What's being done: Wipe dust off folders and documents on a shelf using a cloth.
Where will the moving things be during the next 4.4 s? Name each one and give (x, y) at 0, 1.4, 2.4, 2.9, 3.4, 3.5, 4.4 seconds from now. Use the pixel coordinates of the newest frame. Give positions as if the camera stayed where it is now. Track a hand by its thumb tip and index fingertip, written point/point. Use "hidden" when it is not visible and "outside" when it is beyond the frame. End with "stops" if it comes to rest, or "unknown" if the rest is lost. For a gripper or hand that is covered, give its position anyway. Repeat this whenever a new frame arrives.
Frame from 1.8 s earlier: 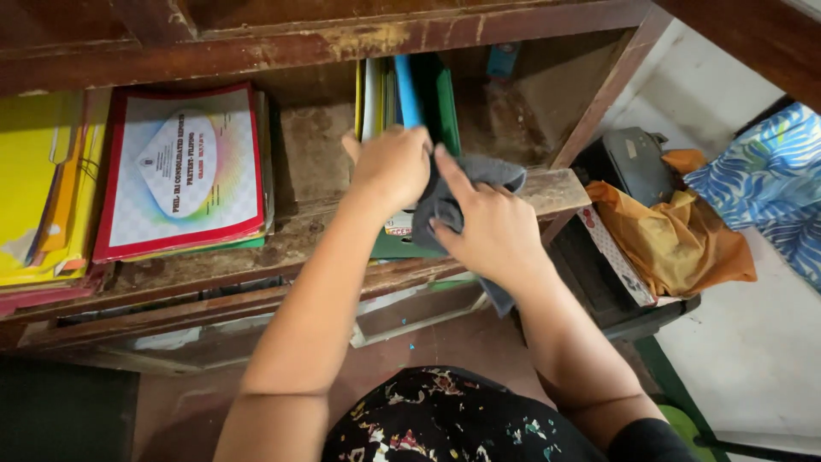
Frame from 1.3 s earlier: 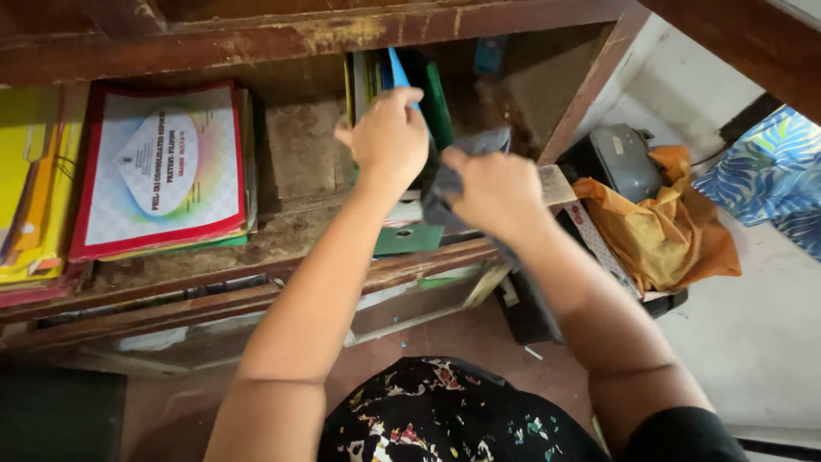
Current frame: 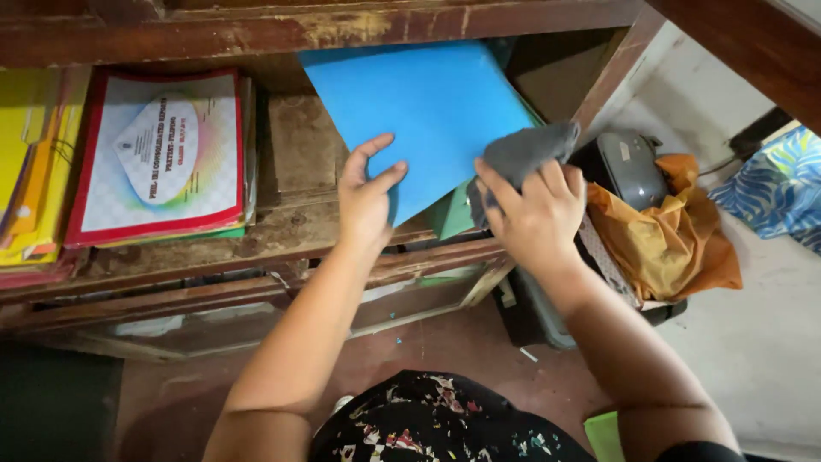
gray cloth: (520, 160) (409, 191) (354, 173) (282, 166) (328, 157) (283, 193) (387, 182)
blue folder with DepEd Issuances cover: (417, 118) (342, 211) (355, 217) (353, 220) (354, 223) (350, 214) (348, 215)
left hand: (405, 164)/(387, 134) (324, 268)/(323, 251) (318, 246)/(300, 221) (319, 252)/(300, 224) (318, 247)/(303, 225) (305, 249)/(300, 230) (283, 225)/(284, 228)
right hand: (488, 187)/(478, 168) (395, 202)/(382, 185) (366, 207)/(345, 192) (277, 204)/(272, 189) (328, 183)/(325, 173) (292, 231)/(284, 212) (379, 216)/(379, 193)

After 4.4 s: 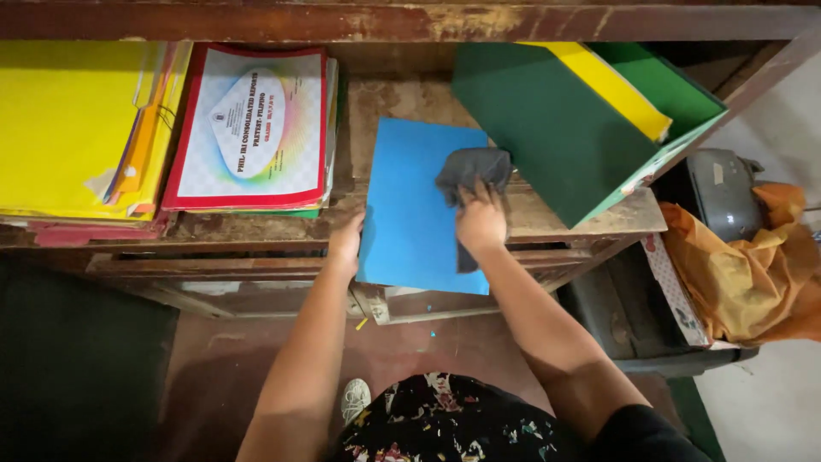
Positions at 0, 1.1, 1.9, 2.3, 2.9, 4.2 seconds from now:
gray cloth: (473, 177) (558, 186) (461, 164) (394, 186) (400, 167) (542, 208)
blue folder with DepEd Issuances cover: (427, 205) (467, 183) (434, 183) (441, 182) (449, 185) (441, 191)
left hand: (364, 207)/(360, 210) (413, 233)/(412, 214) (386, 217)/(382, 201) (379, 211)/(378, 200) (396, 222)/(386, 205) (385, 235)/(380, 215)
right hand: (460, 212)/(462, 188) (522, 212)/(519, 202) (462, 190)/(466, 169) (381, 231)/(391, 207) (403, 212)/(392, 188) (531, 215)/(563, 185)

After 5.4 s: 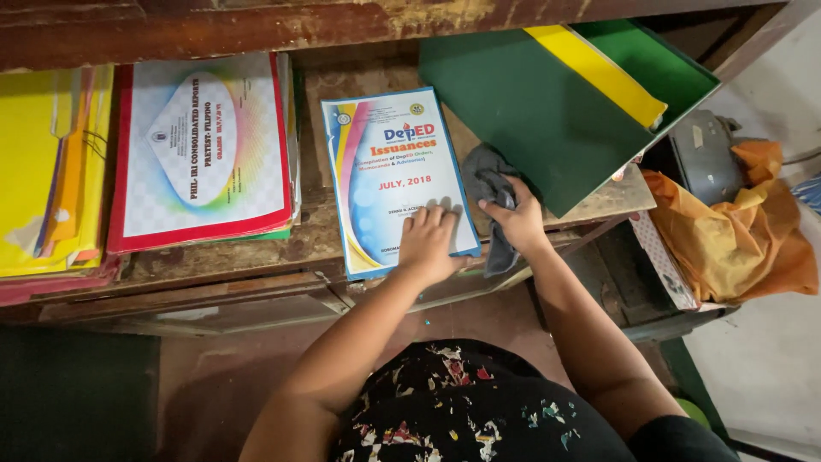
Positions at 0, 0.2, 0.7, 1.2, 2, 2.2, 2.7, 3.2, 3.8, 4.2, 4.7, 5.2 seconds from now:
gray cloth: (491, 190) (489, 188) (469, 166) (403, 181) (400, 139) (351, 188) (462, 177) (409, 210) (281, 232) (433, 136) (386, 120) (382, 184)
blue folder with DepEd Issuances cover: (399, 180) (398, 178) (391, 169) (360, 153) (300, 147) (311, 152) (317, 156) (313, 155) (321, 159) (331, 167) (332, 180) (370, 158)
left hand: (471, 261)/(455, 220) (476, 246)/(448, 213) (338, 157)/(341, 185) (313, 174)/(284, 164) (258, 207)/(256, 201) (299, 213)/(292, 208) (310, 225)/(297, 221) (321, 222)/(305, 219) (326, 235)/(315, 222) (343, 260)/(344, 262) (332, 265)/(317, 242) (341, 250)/(324, 184)
right hand: (482, 202)/(498, 177) (480, 199)/(498, 177) (465, 177)/(483, 155) (415, 222)/(410, 186) (423, 185)/(411, 149) (383, 217)/(344, 182) (456, 222)/(452, 200) (411, 251)/(401, 230) (309, 267)/(273, 247) (425, 158)/(425, 142) (385, 147)/(377, 129) (387, 217)/(388, 196)

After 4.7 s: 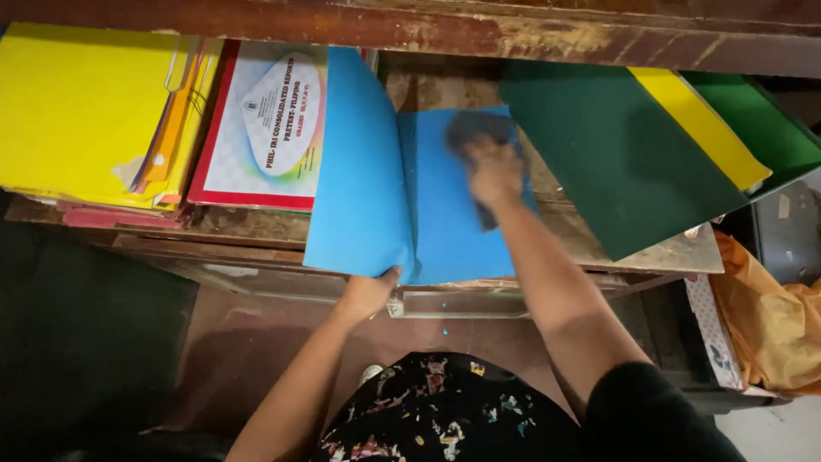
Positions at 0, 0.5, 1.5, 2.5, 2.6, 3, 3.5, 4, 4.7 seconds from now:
gray cloth: (478, 141) (464, 204) (524, 240) (442, 201) (421, 199) (345, 177) (315, 188) (303, 196) (108, 120)
blue folder with DepEd Issuances cover: (413, 190) (462, 180) (477, 193) (394, 151) (378, 150) (326, 135) (299, 147) (292, 153) (144, 96)
left hand: (397, 272)/(385, 246) (416, 264)/(418, 198) (431, 241)/(420, 212) (320, 214)/(302, 171) (297, 214)/(281, 173) (220, 203)/(199, 170) (211, 212)/(173, 185) (172, 209)/(152, 180) outside
right hand: (471, 167)/(466, 147) (462, 238)/(467, 217) (513, 243)/(534, 230) (440, 207)/(458, 195) (423, 207)/(440, 192) (342, 186)/(367, 167) (317, 195)/(340, 170) (309, 209)/(326, 184) (117, 142)/(142, 106)

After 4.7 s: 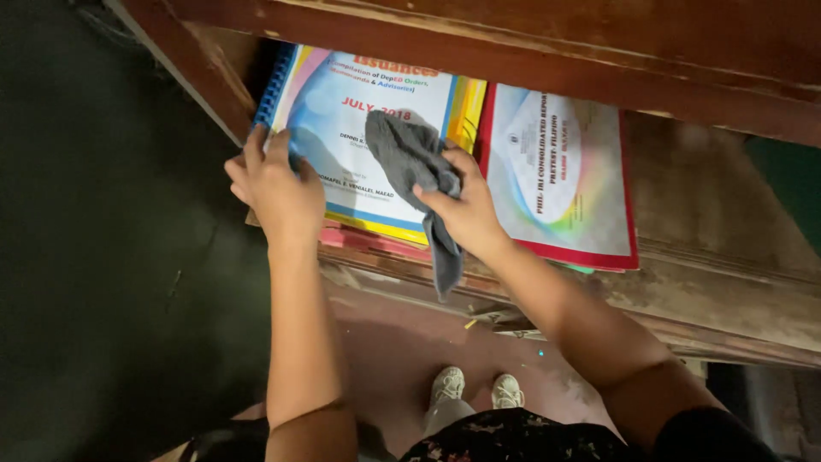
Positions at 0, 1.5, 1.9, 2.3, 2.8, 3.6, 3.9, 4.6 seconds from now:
gray cloth: (413, 169) (509, 217) (713, 278) outside outside outside outside outside
blue folder with DepEd Issuances cover: (366, 122) (373, 100) stops
green file box: (793, 180) (793, 180) (793, 180) (793, 180) (793, 180) outside outside outside
left hand: (301, 168)/(289, 138) (452, 232)/(428, 187) (626, 291)/(612, 235) outside outside outside outside outside
right hand: (417, 192)/(443, 160) (544, 263)/(521, 222) (738, 329)/(738, 283) outside outside outside outside outside

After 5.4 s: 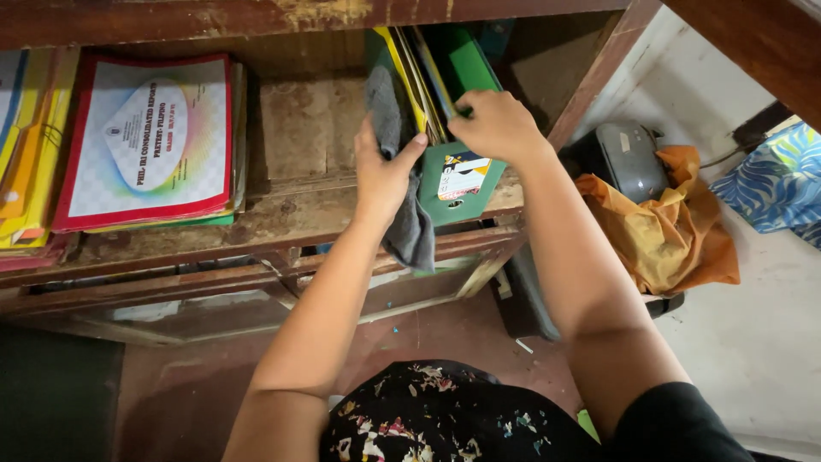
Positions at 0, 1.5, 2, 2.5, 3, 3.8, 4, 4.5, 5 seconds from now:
gray cloth: (398, 173) (425, 246) (379, 273) (394, 256) (429, 233) (475, 197) (472, 213) (465, 213) (464, 216)
green file box: (440, 128) (449, 106) (434, 119) (449, 117) (466, 106) (444, 77) stops
plain blue folder: (436, 80) (389, 98) (370, 154) (397, 156) (422, 144) (407, 123) (407, 123) (406, 130) (401, 139)
bunch of yellow and white folders: (408, 80) (344, 125) (348, 169) (367, 165) (396, 152) (363, 133) stops
left hand: (422, 141)/(376, 110) (407, 200)/(409, 188) (404, 220)/(391, 221) (404, 195)/(400, 208) (430, 177)/(429, 191) (466, 175)/(467, 166) (451, 227)/(470, 216) (432, 183)/(433, 138) (415, 169)/(424, 157)
right hand: (445, 117)/(457, 112) (434, 141)/(444, 106) (452, 215)/(491, 174) (480, 204)/(508, 178) (515, 182)/(525, 173) (479, 196)/(454, 214) (502, 193)/(465, 203) (468, 250)/(477, 208) (468, 248)/(477, 204)

